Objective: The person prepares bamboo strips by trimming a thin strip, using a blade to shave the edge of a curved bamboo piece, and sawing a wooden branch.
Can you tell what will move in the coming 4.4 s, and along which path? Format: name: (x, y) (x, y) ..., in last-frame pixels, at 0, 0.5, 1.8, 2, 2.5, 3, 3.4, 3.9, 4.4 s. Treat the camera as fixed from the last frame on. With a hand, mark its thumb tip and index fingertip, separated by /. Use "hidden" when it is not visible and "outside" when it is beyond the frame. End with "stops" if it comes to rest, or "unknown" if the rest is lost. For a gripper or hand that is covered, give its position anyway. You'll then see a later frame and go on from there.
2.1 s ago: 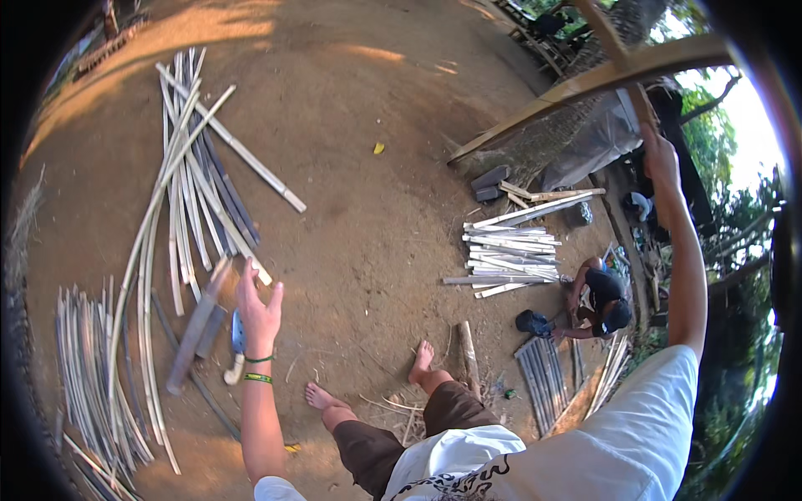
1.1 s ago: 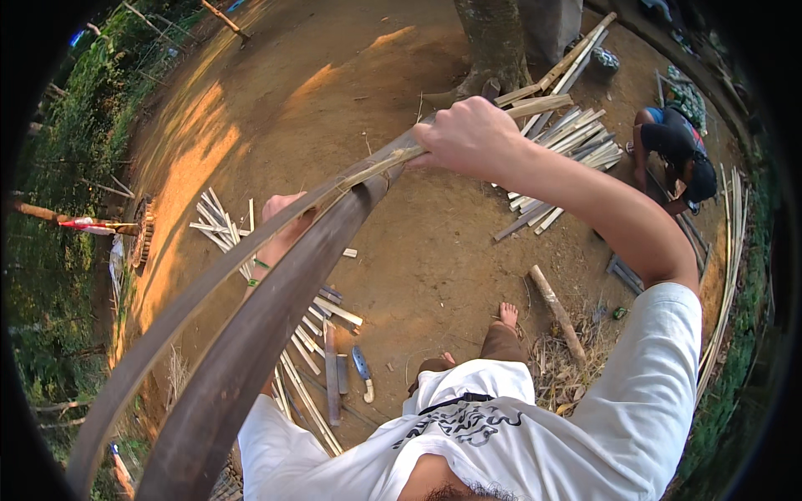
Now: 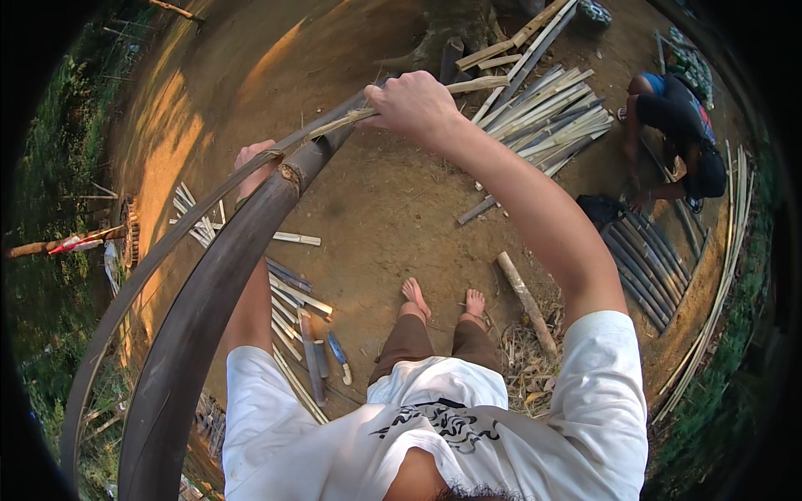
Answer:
short pale wooden stick: (357, 116) (364, 71) (337, 40) (344, 55) (326, 79) (348, 82) (328, 75) (335, 178) (348, 194)
long dark bamboo half: (207, 204) (255, 136) (262, 54) (278, 77) (265, 90) (214, 119) (164, 100) (206, 277) (237, 296)
long bamboo half with pale inside: (226, 269) (281, 213) (237, 120) (271, 141) (255, 163) (227, 188) (187, 156) (238, 299) (247, 299)
left hand: (282, 152)/(276, 154) (304, 102)/(300, 102) (293, 58)/(287, 61) (308, 51)/(301, 54) (279, 83)/(267, 89) (298, 81)/(291, 75) (117, 224)/(129, 191) (149, 392)/(149, 370) (186, 396)/(164, 350)
right hand: (364, 127)/(389, 104) (373, 64)/(388, 55) (346, 30)/(351, 31) (354, 39)/(358, 40) (333, 68)/(338, 64) (347, 78)/(369, 72) (330, 80)/(359, 77) (351, 189)/(363, 183) (381, 210)/(388, 210)

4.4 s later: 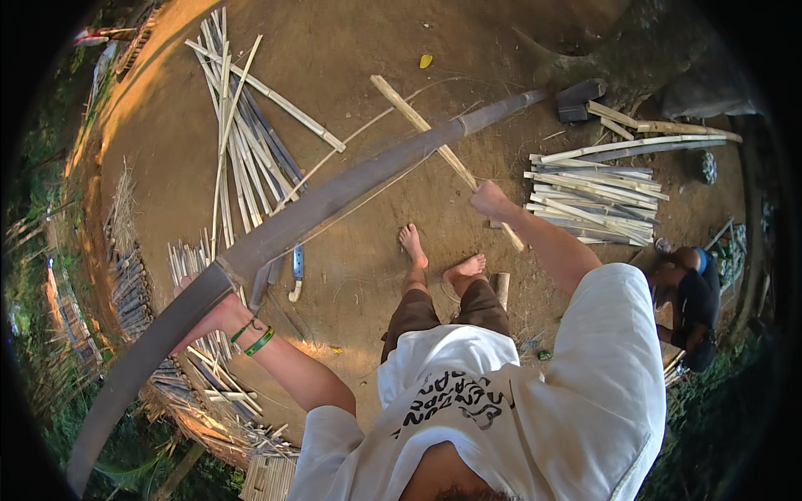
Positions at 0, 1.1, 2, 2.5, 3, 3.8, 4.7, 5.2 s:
short pale wooden stick: (447, 154) (476, 193) stops
long dark bamboo half: (286, 225) (294, 305) (338, 332) (341, 321) (343, 317) (340, 330) (326, 308) (340, 298)
long bamboo half with pale inside: (301, 238) (255, 339) (332, 316) stops
left hand: (166, 351)/(144, 279) (282, 320)/(288, 306) (296, 375)/(303, 372) (307, 357)/(312, 355) (307, 357)/(312, 356) (298, 381)/(309, 380) (275, 361)/(285, 359) (276, 352)/(286, 354)
right hand: (472, 197)/(475, 199) (255, 341)/(249, 335) (343, 330)/(337, 324) (350, 319)/(346, 312) (350, 316)/(346, 310) (349, 329)/(347, 324) (334, 316)/(325, 305) (331, 311)/(326, 304)

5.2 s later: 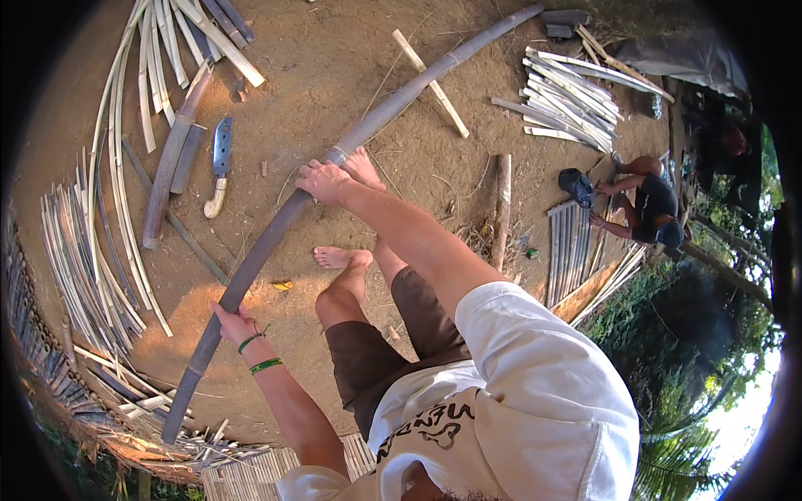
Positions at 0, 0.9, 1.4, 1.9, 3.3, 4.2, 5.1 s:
long dark bamboo half: (328, 165) (401, 103) (397, 93) (411, 87) (446, 65) (471, 72) (497, 76)
left hand: (209, 301)/(226, 302) (218, 340)/(226, 341) (247, 230)/(215, 261) (390, 115)/(368, 118) (410, 108)/(390, 121) (442, 108)/(417, 120) (430, 166)/(398, 184)
right hand: (312, 191)/(300, 182) (402, 74)/(425, 88) (395, 87)/(421, 93) (395, 92)/(421, 95) (451, 53)/(453, 63) (468, 61)/(465, 72) (500, 52)/(501, 58)

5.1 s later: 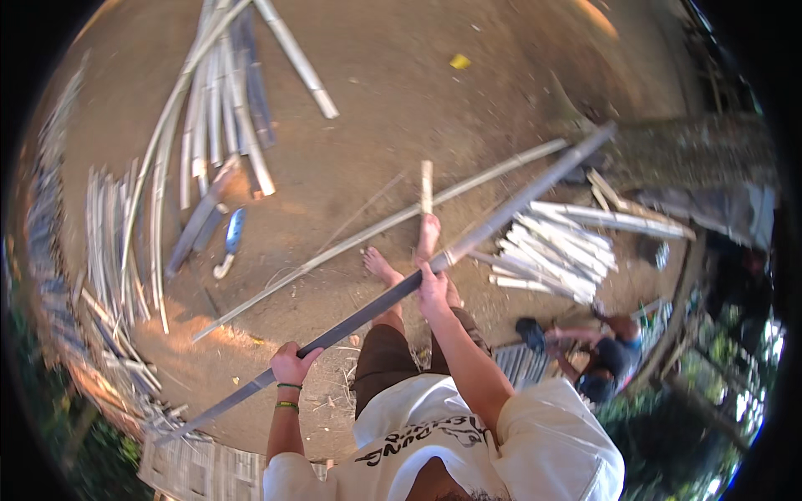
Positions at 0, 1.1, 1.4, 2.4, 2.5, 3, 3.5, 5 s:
long dark bamboo half: (403, 288) (150, 222) stops
left hand: (321, 351)/(298, 357) (215, 224)/(206, 220) (349, 323)/(344, 323) (352, 399)/(365, 402) (366, 409)/(378, 409) (288, 427)/(292, 421) (230, 438)/(234, 436) (252, 468)/(251, 460)
right hand: (421, 260)/(425, 262) (477, 302)/(477, 301) (455, 307)/(457, 309) (399, 268)/(409, 262) (379, 268)/(395, 266) (266, 429)/(260, 418) (265, 446)/(260, 439) (244, 468)/(243, 461)

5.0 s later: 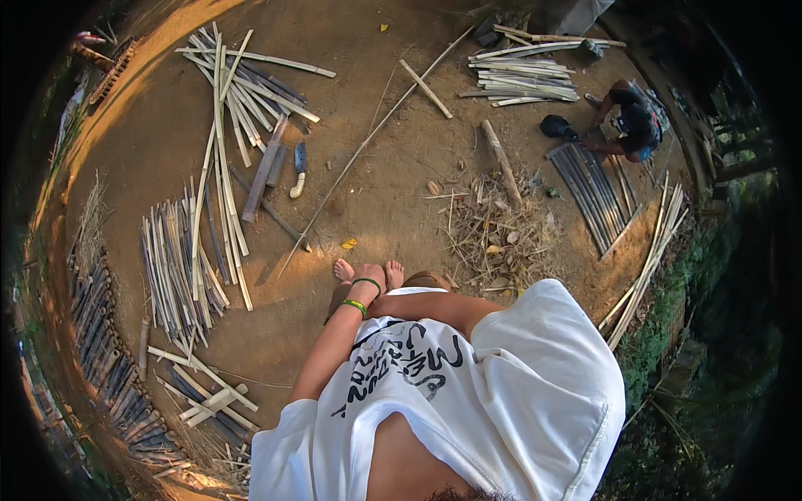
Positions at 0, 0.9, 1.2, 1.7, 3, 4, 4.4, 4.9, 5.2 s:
short pale wooden stick: (426, 89) (426, 89) (426, 89) (426, 89) (448, 123) (420, 153) stops
long bamboo half with pale inside: (366, 142) (366, 142) (366, 142) (366, 142) (366, 142) (361, 212) (368, 203) (346, 147) (319, 114)
machete with perforated blade: (301, 169) (301, 169) (301, 169) (301, 169) (301, 169) (308, 173) (303, 165) (289, 161) (311, 185)
left hand: (380, 289)/(375, 280) (382, 262)/(379, 255) (384, 240)/(381, 233) (386, 186)/(382, 191) (345, 180)/(340, 184) (290, 266)/(303, 270) (291, 270)/(294, 274) (240, 232)/(240, 234) (214, 184)/(200, 180)
right hand: (370, 313)/(366, 302) (374, 288)/(370, 276) (369, 265)/(366, 253) (364, 199)/(364, 190) (448, 139)/(455, 133) (307, 184)/(319, 180) (302, 174)/(303, 175) (299, 186)/(301, 184) (314, 219)/(318, 212)

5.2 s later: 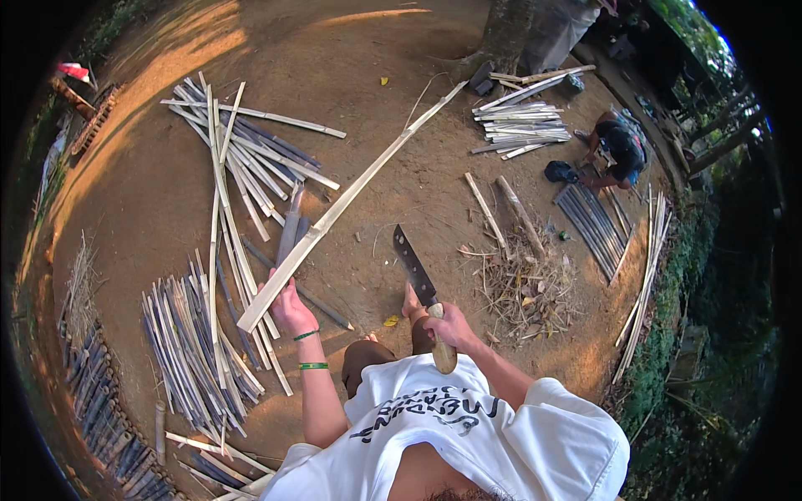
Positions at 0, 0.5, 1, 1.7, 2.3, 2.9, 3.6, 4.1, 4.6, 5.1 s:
long bamboo half with pale inside: (357, 185) (392, 132) (493, 120) (509, 128) (508, 120) (517, 137) (515, 134) (513, 121) (521, 102) (524, 103)
machete with perforated blade: (422, 288) (501, 274) (645, 307) (629, 320) (641, 317) (599, 297) (647, 288) (648, 281) (669, 304) (665, 289)
left hand: (289, 289)/(260, 280) (433, 223)/(416, 198) (592, 221)/(591, 206) (590, 232)/(589, 215) (630, 292)/(638, 280) (631, 279)/(631, 270) (634, 279)/(640, 266) (643, 264)/(649, 220) unknown
right hand: (427, 323)/(424, 313) (492, 336)/(497, 318) (583, 395)/(602, 367) (576, 397)/(601, 378) (588, 386)/(589, 376) (579, 372)/(609, 360) (596, 372)/(604, 374) (604, 364)/(609, 367) (626, 365)/(626, 365) (625, 351)/(625, 353)

